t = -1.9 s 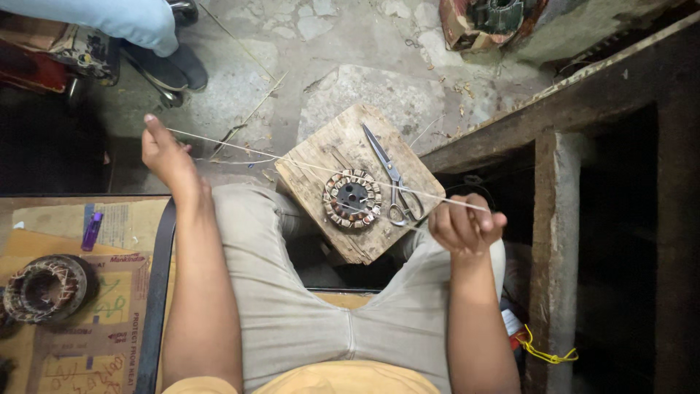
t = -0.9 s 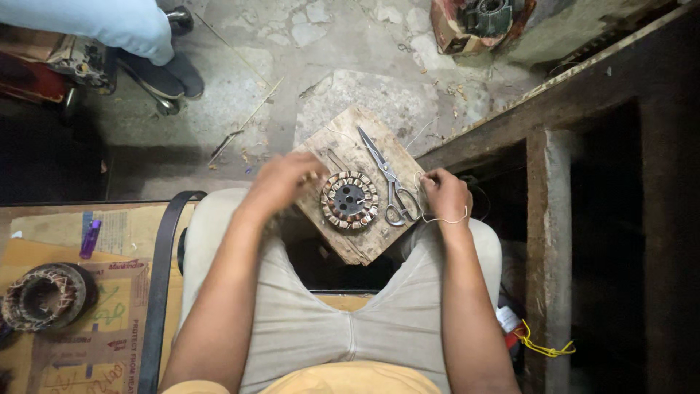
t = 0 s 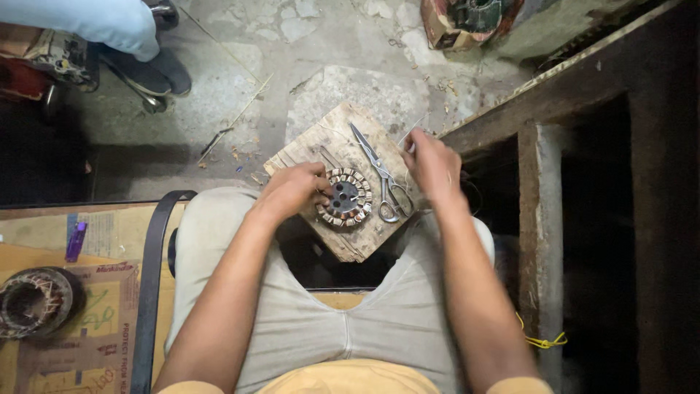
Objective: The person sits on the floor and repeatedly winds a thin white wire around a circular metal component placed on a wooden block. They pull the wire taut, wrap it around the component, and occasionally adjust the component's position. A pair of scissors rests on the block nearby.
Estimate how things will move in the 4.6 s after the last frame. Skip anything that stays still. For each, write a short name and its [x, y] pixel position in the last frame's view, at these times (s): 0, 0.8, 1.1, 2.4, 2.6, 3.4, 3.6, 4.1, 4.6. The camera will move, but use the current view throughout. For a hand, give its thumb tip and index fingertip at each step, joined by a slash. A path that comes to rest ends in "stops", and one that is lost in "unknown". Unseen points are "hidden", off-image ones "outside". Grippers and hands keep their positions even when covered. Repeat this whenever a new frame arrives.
thin white string: [402, 142] [337, 132] [322, 131] [268, 228] [260, 216] [390, 149] stops
left hand: [320, 199]/[329, 189] [304, 141]/[314, 180] [266, 137]/[313, 157] [129, 126]/[155, 145] [129, 127]/[157, 141] [320, 196]/[323, 184] [321, 196]/[322, 187] [313, 191]/[318, 176] [325, 186]/[317, 194]
right hand: [412, 159]/[418, 154] [331, 218]/[337, 206] [324, 221]/[329, 190] outside [595, 274]/[605, 273] [344, 201]/[347, 196] [341, 202]/[345, 196] [338, 199]/[342, 194] [328, 207]/[330, 195]

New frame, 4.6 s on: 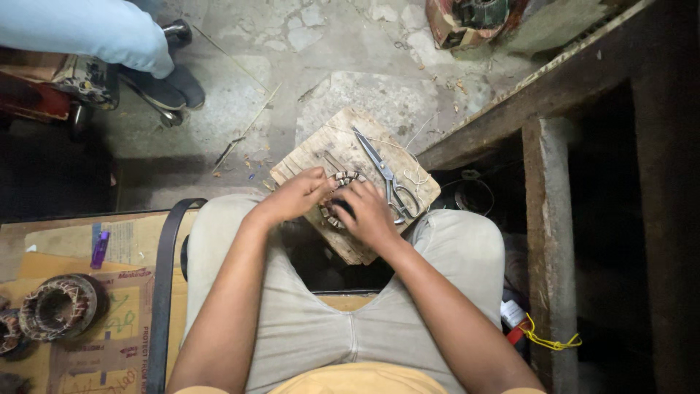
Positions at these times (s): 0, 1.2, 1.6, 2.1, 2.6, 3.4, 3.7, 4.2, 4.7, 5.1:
thin white string: [394, 151] [336, 191] [330, 221] [289, 176] [283, 183] [301, 197] [333, 228] [341, 244] [266, 190] [261, 186]
left hand: [332, 189]/[326, 197] [310, 159]/[311, 186] [308, 209]/[302, 214] [216, 125]/[224, 140] [199, 141]/[212, 150] [200, 127]/[216, 140] [224, 120]/[241, 138] [215, 121]/[229, 148] [158, 144]/[178, 151] [206, 139]/[202, 140]
right hand: [335, 210]/[337, 198] [381, 213]/[345, 213] [356, 225]/[355, 240] [374, 220]/[363, 227] [369, 228]/[365, 234] [453, 297]/[439, 296] [495, 377]/[478, 376] [469, 318]/[452, 309] [506, 188]/[495, 176] [451, 172]/[452, 164]

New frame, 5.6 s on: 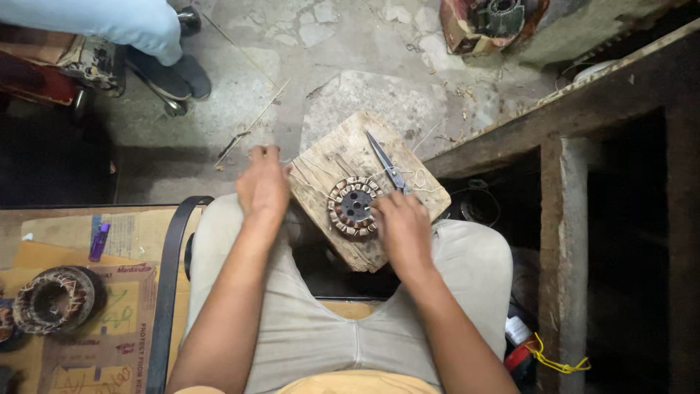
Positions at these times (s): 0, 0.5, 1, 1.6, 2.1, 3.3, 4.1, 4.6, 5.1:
thin white string: [385, 172] [385, 172] [418, 178] [388, 172] [381, 174] [341, 199] [233, 139] [342, 152] [343, 151]
left hand: [286, 170]/[273, 149] [282, 159]/[280, 141] [333, 201]/[339, 195] [329, 206]/[335, 191] [343, 193]/[337, 197] [299, 168]/[309, 177] [62, 102]/[85, 118] [312, 194]/[322, 190] [329, 193]/[325, 182]
right hand: [376, 214]/[378, 203] [344, 205]/[349, 203] [364, 184]/[367, 180] [342, 208]/[346, 206] [350, 204]/[355, 200] [387, 210]/[382, 222] [556, 214]/[554, 221] [409, 181]/[411, 175] [356, 199]/[359, 193]

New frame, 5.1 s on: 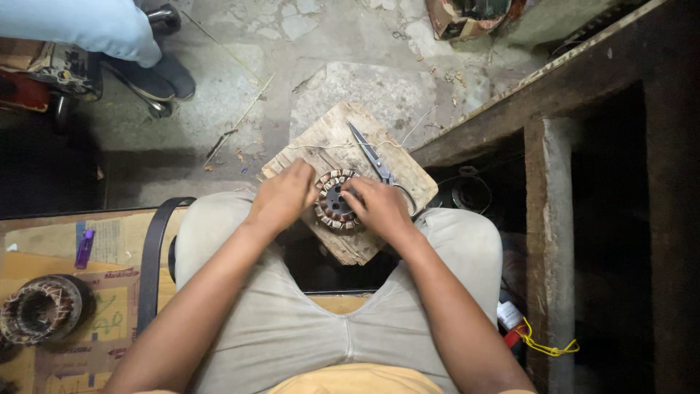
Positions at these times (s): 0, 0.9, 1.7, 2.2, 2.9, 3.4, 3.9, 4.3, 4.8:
thin white string: [328, 147] [322, 147] [324, 147] [334, 197] [305, 168] [330, 177] [248, 171] [267, 176] [342, 158]
left hand: [317, 190]/[312, 180] [322, 205]/[324, 182] [325, 186]/[321, 185] [336, 194]/[334, 181] [234, 140]/[230, 112] [222, 142]/[203, 114] [160, 131]/[177, 127] [211, 156]/[206, 147] [313, 197]/[316, 190]
right hand: [343, 194]/[346, 189] [329, 203]/[334, 197] [326, 204]/[330, 191] [350, 205]/[337, 215] [422, 265]/[400, 261] [557, 344]/[484, 309] [523, 210]/[499, 185] [459, 161]/[462, 156] [345, 199]/[348, 195]

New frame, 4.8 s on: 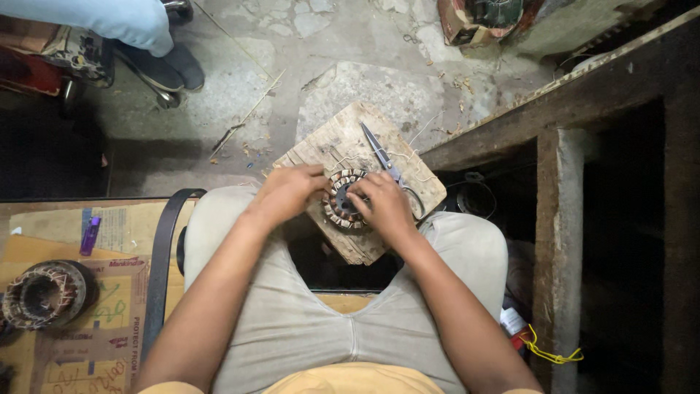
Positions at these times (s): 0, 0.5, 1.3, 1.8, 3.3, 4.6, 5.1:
thin white string: [350, 156] [350, 155] [347, 156] [350, 188] [315, 173] [301, 177] [331, 148]
left hand: [318, 193]/[322, 187] [332, 189]/[328, 179] [329, 179]/[330, 175] [337, 187]/[337, 194] [224, 127]/[231, 129] [290, 145]/[280, 130] [329, 190]/[330, 182]
right hand: [350, 197]/[354, 193] [343, 199]/[347, 195] [338, 200]/[342, 193] [378, 180]/[366, 198] [402, 218]/[400, 234] [434, 160]/[436, 157] [360, 188]/[362, 182]

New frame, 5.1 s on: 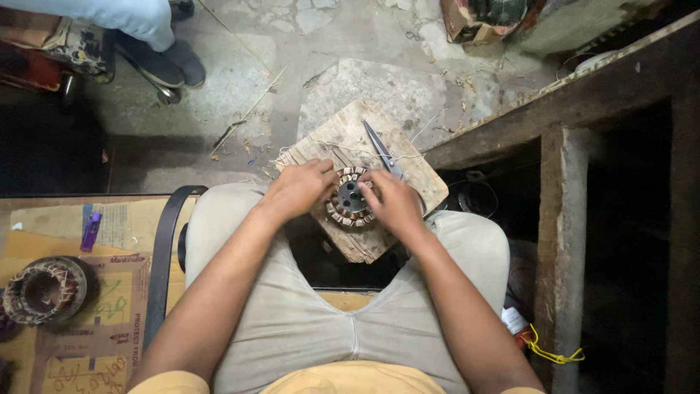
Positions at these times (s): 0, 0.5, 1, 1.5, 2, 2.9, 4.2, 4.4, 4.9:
thin white string: [334, 146] [336, 145] [305, 176] [314, 159] [356, 191] [325, 153] [329, 154] stops
left hand: [331, 188]/[332, 181] [335, 192]/[333, 187] [259, 118]/[275, 160] [191, 109]/[206, 129] [345, 190]/[336, 187] [285, 150]/[282, 135] [339, 190]/[333, 185] [342, 184]/[338, 184] [338, 200]/[343, 184]
right hand: [362, 186]/[364, 181] [353, 192]/[355, 185] [340, 227]/[343, 222] [470, 211]/[438, 214] [373, 195]/[369, 214] [419, 164]/[425, 158] [347, 196]/[350, 185] [342, 202]/[346, 190] [353, 192]/[358, 188]

